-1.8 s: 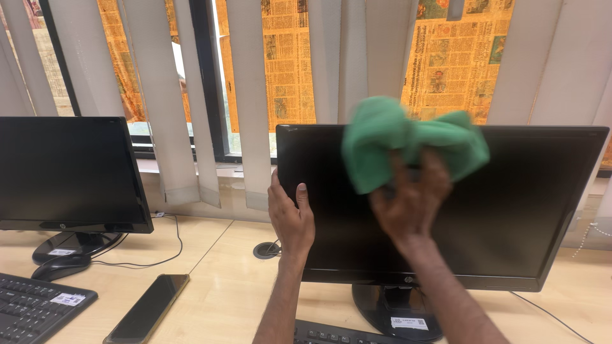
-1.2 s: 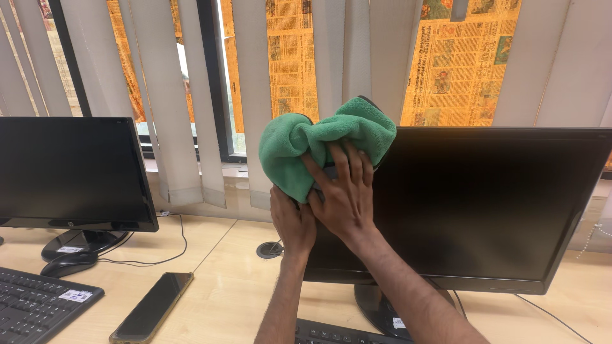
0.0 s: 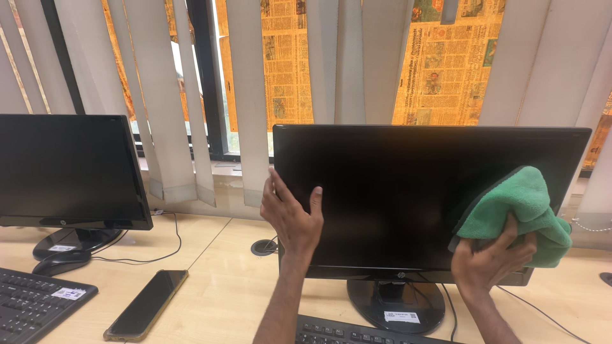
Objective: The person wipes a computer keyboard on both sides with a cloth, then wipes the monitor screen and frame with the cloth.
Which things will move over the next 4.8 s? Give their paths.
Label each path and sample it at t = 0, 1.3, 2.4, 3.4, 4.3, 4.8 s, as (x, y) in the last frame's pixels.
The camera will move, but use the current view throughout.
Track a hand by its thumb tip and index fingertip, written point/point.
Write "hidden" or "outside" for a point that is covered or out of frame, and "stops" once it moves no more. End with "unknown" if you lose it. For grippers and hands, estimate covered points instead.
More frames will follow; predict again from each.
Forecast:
green microfiber cloth: (516, 214) (453, 213) (283, 208) (439, 217) (447, 151) (372, 167)
left hand: (317, 188)/(270, 169) (372, 129)/(359, 128) (366, 131)/(353, 131) (368, 131)/(356, 131) (363, 129)/(359, 128) (362, 124)/(361, 133)
right hand: (471, 231)/(512, 216) (411, 241)/(448, 220) (298, 243)/(298, 222) (418, 251)/(431, 223) (402, 177)/(428, 150) (308, 195)/(329, 167)

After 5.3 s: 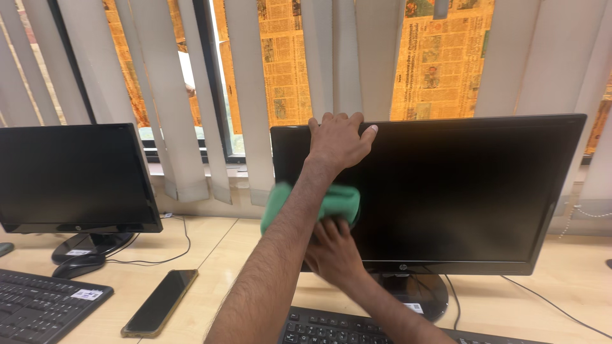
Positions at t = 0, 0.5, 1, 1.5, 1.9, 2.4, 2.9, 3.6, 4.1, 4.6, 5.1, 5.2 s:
green microfiber cloth: (320, 205) (415, 213) (531, 195) (507, 149) (375, 161) (301, 184) (441, 214) (450, 134) (351, 158) (343, 216) (508, 190) (443, 167)
left hand: (371, 129)/(357, 124) (378, 134)/(357, 124) (378, 133)/(357, 122) (375, 120)/(357, 127) (376, 123)/(358, 124) (370, 129)/(353, 123) (375, 131)/(356, 119) (380, 113)/(362, 128) (390, 122)/(355, 129) (389, 135)/(362, 122) (386, 127)/(362, 121) (387, 126)/(362, 121)
right hand: (302, 254)/(304, 242) (398, 257)/(403, 232) (484, 208)/(528, 193) (456, 158)/(504, 139) (317, 187)/(333, 163) (292, 223)/(300, 198) (419, 251)/(431, 229) (398, 156)/(439, 126) (308, 193)/(316, 167) (354, 257)/(342, 241) (455, 200)/(491, 180) (401, 209)/(412, 183)

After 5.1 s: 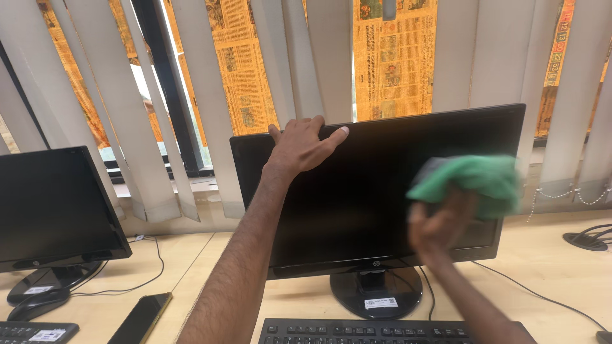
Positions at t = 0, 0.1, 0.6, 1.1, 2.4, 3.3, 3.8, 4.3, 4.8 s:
green microfiber cloth: (467, 183) (404, 167) (502, 137) (366, 156) (348, 169) (449, 191) (441, 130) (322, 160) (293, 229)
left hand: (344, 134)/(322, 128) (344, 132)/(322, 129) (343, 131)/(323, 129) (341, 132)/(321, 132) (336, 118)/(324, 134) (342, 143)/(320, 128) (341, 134)/(323, 127) (354, 114)/(329, 127) (354, 134)/(326, 123)
right hand: (420, 198)/(450, 175) (369, 212)/(376, 186) (459, 151)/(492, 137) (355, 202)/(353, 178) (315, 208)/(325, 179) (416, 226)/(432, 194) (396, 145)/(436, 123) (277, 200)/(287, 172) (292, 267)/(276, 250)

